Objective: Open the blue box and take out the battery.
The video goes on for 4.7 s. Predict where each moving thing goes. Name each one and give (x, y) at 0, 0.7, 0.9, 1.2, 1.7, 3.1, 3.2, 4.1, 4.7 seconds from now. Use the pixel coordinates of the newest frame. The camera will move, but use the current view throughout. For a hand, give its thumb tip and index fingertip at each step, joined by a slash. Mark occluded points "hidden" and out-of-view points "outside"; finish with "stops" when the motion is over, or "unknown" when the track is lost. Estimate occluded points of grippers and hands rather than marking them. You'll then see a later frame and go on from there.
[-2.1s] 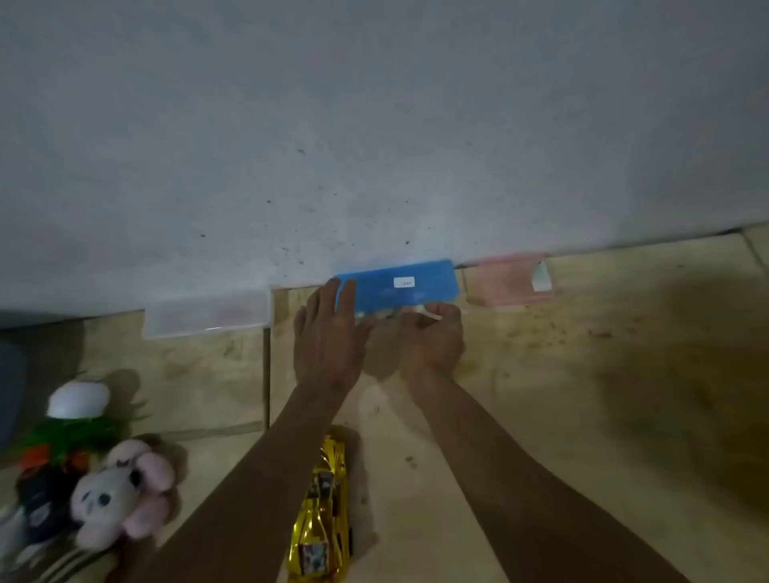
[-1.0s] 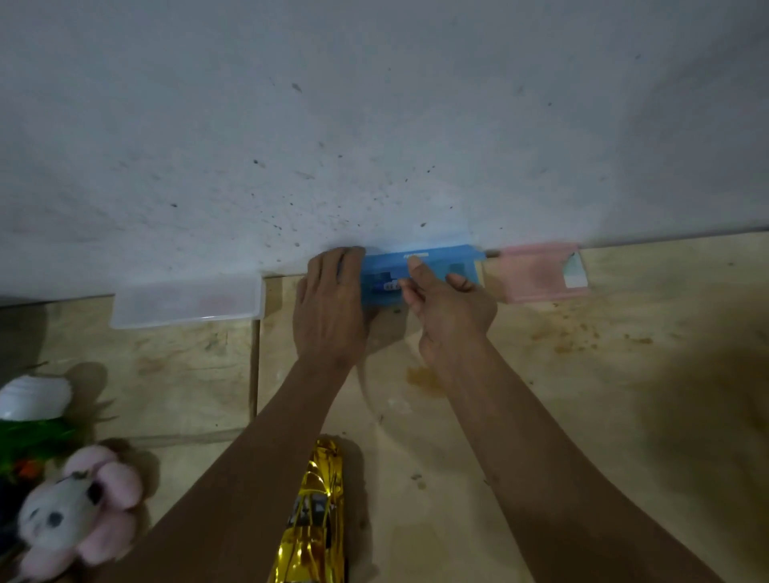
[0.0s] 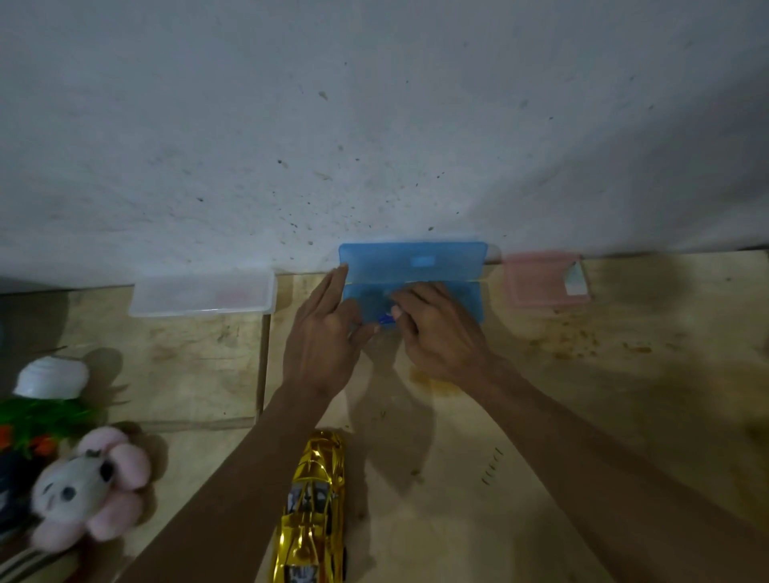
blue plastic box: (412, 280) (411, 284) (410, 285) (411, 286) (411, 285) (409, 310) (409, 309) (406, 280) (405, 280)
bunch of three blue batteries: (389, 316) (411, 340) (417, 347) (427, 358) hidden (435, 366) stops
left hand: (376, 331)/(357, 329) (378, 338)/(354, 338) (374, 338)/(355, 336) (379, 336)/(356, 339) (381, 336)/(355, 339) (378, 341)/(342, 305) (374, 338)/(358, 308) (368, 294)/(361, 285) (162, 340)/(142, 297)
right hand: (398, 307)/(393, 299) (385, 296)/(409, 312) (415, 274)/(426, 297) (412, 342)/(423, 357) (405, 345)/(415, 356) (441, 335)/(440, 308) (446, 330)/(441, 305) (447, 299)/(433, 281) (227, 333)/(240, 326)

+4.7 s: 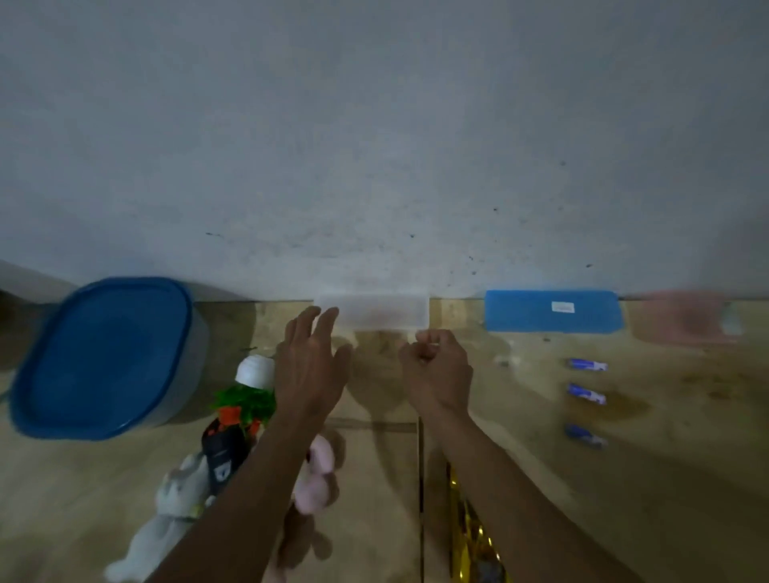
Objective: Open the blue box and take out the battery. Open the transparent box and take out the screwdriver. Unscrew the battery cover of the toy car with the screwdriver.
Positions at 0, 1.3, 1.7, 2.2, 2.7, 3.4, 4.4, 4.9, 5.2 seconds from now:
transparent plastic box: (373, 313) (358, 324) (358, 314) (364, 311) (366, 317) stops
red and clear screwdriver: hidden (335, 329) (335, 329) (334, 333) (336, 305) (674, 456) outside hidden hidden
gold toy car: (475, 535) (475, 535) (475, 535) (475, 535) (475, 535) (475, 535) outside outside outside
left hand: (347, 348)/(333, 311) (335, 349)/(339, 299) (339, 346)/(315, 311) (335, 347)/(324, 307) (335, 348)/(325, 310) (509, 498)/(455, 436) outside/(504, 503) outside/(474, 560) outside
right hand: (406, 346)/(414, 342) (364, 318)/(380, 318) (382, 319)/(373, 294) (362, 326)/(356, 317) (372, 312)/(363, 303) (622, 415)/(665, 366) (688, 529)/(767, 465) outside outside

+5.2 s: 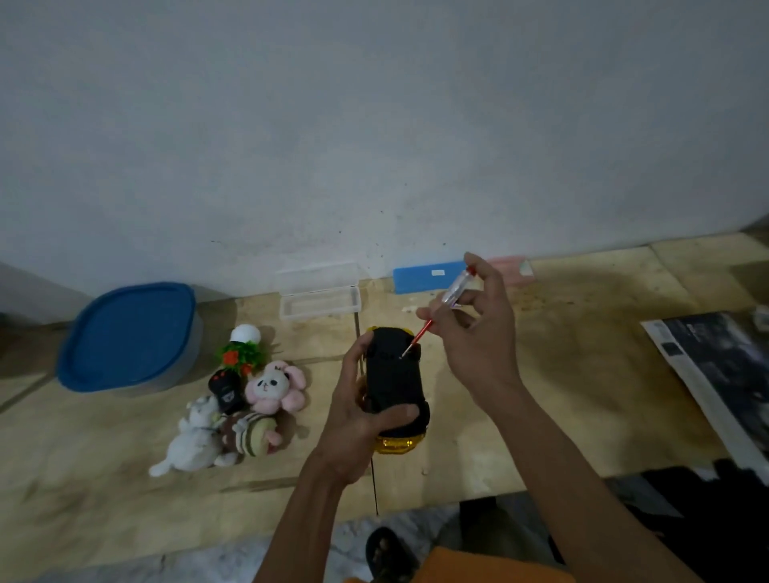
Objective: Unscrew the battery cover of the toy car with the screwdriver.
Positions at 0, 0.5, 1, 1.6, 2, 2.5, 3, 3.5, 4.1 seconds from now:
red and clear screwdriver: (440, 309) (543, 254) (605, 209) (566, 208) (554, 212) (555, 207) (540, 204) (535, 204) (529, 196)
gold toy car: (394, 388) (453, 342) (489, 324) (462, 314) (460, 315) (461, 311) (458, 314) (464, 316) (458, 312)
black battery cover: (394, 385) (533, 298) (630, 249) (570, 238) (549, 242) (546, 237) (543, 244) (547, 249) (537, 241)
left hand: (421, 415)/(382, 337) (492, 372)/(446, 291) (526, 342)/(474, 269) (494, 338)/(452, 255) (492, 341)/(452, 254) (492, 337)/(452, 249) (489, 341)/(450, 253) (494, 345)/(456, 256) (489, 339)/(450, 252)
right hand: (439, 301)/(466, 252) (508, 262)/(540, 210) (534, 234)/(566, 178) (517, 233)/(563, 176) (512, 232)/(563, 176) (516, 228)/(570, 170) (495, 230)/(530, 165) (496, 225)/(514, 160) (488, 218)/(510, 158)

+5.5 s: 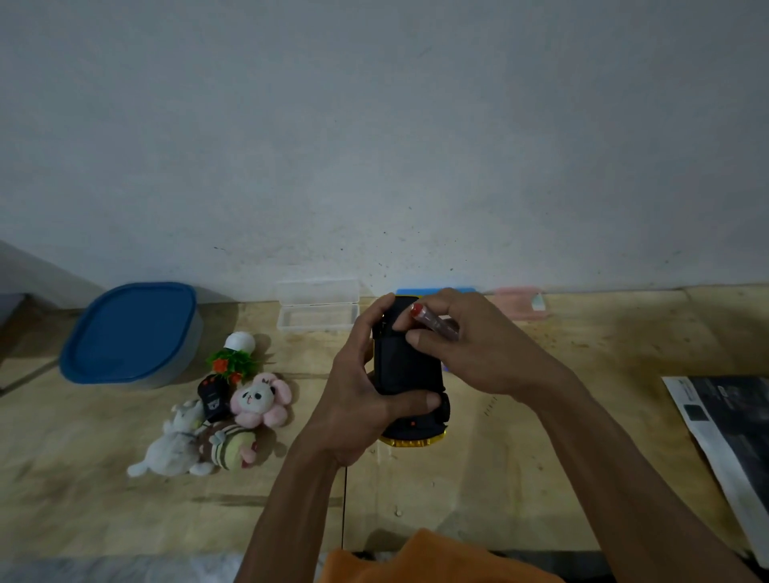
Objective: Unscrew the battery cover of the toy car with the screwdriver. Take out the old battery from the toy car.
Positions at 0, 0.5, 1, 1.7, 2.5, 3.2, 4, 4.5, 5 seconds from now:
red and clear screwdriver: (442, 327) (437, 323) (420, 338) (447, 378) (477, 391) (472, 403) (466, 419) stops
gold toy car: (408, 371) (390, 377) (339, 400) (363, 377) (391, 363) (398, 363) (323, 385) (335, 391) (409, 373)
black battery cover: (407, 365) (387, 368) (354, 361) (424, 398) (431, 401) stops
blue AA battery: hidden hidden (336, 382) (361, 363) (389, 350) (396, 350) (322, 370) (335, 367) (456, 333)
blue AA battery: hidden hidden (337, 394) (363, 373) (390, 360) (396, 359) (322, 383) (330, 387) (406, 367)
blue AA battery: hidden hidden (337, 406) (364, 383) (391, 368) (397, 369) (323, 396) (331, 401) (406, 379)
left hand: (436, 404)/(402, 300) (417, 410)/(383, 310) (361, 427)/(335, 338) (386, 400)/(355, 333) (413, 386)/(384, 322) (418, 391)/(390, 318) (347, 418)/(319, 331) (362, 422)/(339, 333) (430, 407)/(405, 316)
right hand: (410, 330)/(394, 325) (398, 337)/(397, 329) (377, 332)/(383, 325) (433, 384)/(431, 382) (470, 389)/(467, 394) (456, 360)/(460, 357) (349, 370)/(341, 362) (334, 362)/(341, 357) (423, 319)/(413, 322)

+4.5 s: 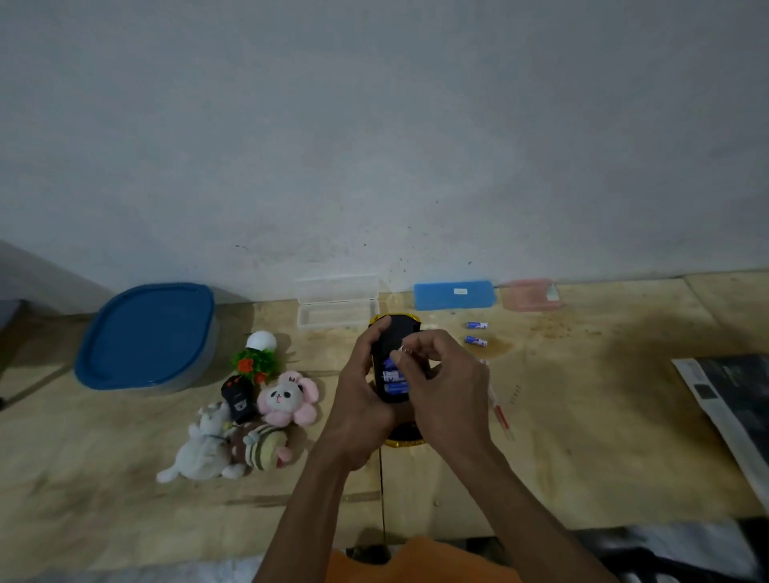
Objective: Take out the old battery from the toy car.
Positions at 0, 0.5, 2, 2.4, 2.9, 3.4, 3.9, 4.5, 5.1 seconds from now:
gold toy car: (399, 379) (461, 361) (455, 368) (455, 368) (449, 365) (427, 348) (425, 351) (421, 356) (420, 361)
blue AA battery: (400, 355) (515, 317) hidden (480, 323) (503, 329) hidden hidden (484, 365) (472, 351)
blue AA battery: (394, 375) (464, 353) (459, 352) (454, 347) (488, 312) hidden hidden hidden hidden
blue AA battery: (396, 388) (465, 364) (460, 363) (459, 364) (455, 366) (436, 353) (433, 355) (431, 358) (423, 361)
left hand: (432, 407)/(396, 322) (491, 390)/(459, 304) (484, 394)/(457, 311) (483, 396)/(453, 310) (483, 395)/(447, 306) (469, 379)/(416, 296) (467, 381)/(416, 302) (463, 384)/(411, 307) (455, 393)/(410, 313)
right hand: (398, 350)/(406, 344) (481, 305)/(472, 308) (453, 335)/(445, 343) (443, 352)/(445, 341) (472, 281)/(464, 299) (468, 331)/(462, 365) (458, 338)/(442, 349) (455, 347)/(446, 347) (432, 347)/(432, 336)

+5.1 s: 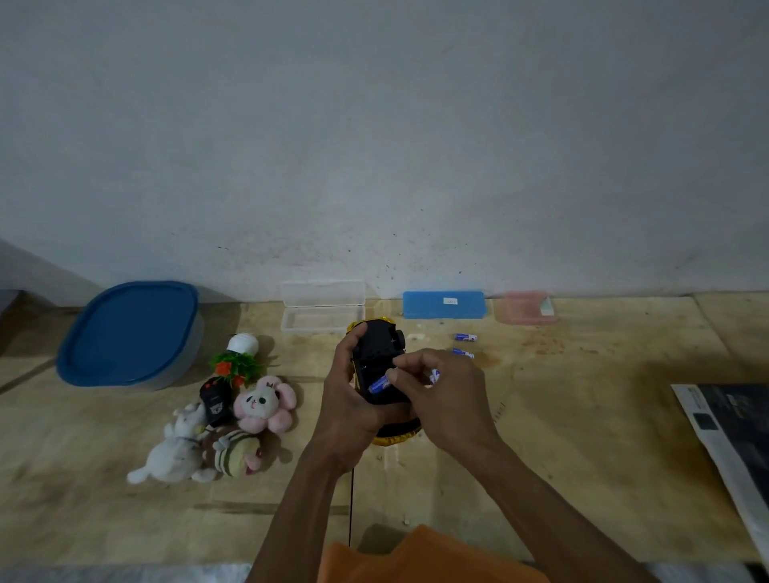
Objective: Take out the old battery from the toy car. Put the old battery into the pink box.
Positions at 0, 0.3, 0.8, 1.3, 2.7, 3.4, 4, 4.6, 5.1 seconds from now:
gold toy car: (386, 380) (386, 390) (368, 419) (385, 421) (374, 419) stops
blue AA battery: (434, 376) (414, 376) (377, 403) (476, 417) (593, 393) hidden hidden (541, 296) (523, 298)
blue AA battery: (382, 383) (378, 383) (348, 403) (477, 433) hidden hidden hidden hidden (536, 314)
pink plastic box: (525, 308) (525, 308) (525, 308) (525, 308) (525, 308) (529, 303) (536, 296) (529, 293) (528, 300)
left hand: (414, 419)/(375, 330) (415, 426)/(381, 339) (383, 448)/(364, 366) (397, 449)/(380, 378) (474, 381)/(445, 354) (524, 317)/(512, 302) (525, 305)/(513, 288) (520, 314)/(507, 298) (515, 321)/(513, 302)
right hand: (392, 370)/(394, 357) (377, 365)/(379, 352) (344, 397)/(349, 383) (472, 376)/(457, 389) (587, 358)/(575, 360) (535, 316)/(529, 323) (543, 308)/(544, 310) (526, 292)/(525, 299) (536, 305)/(529, 298)

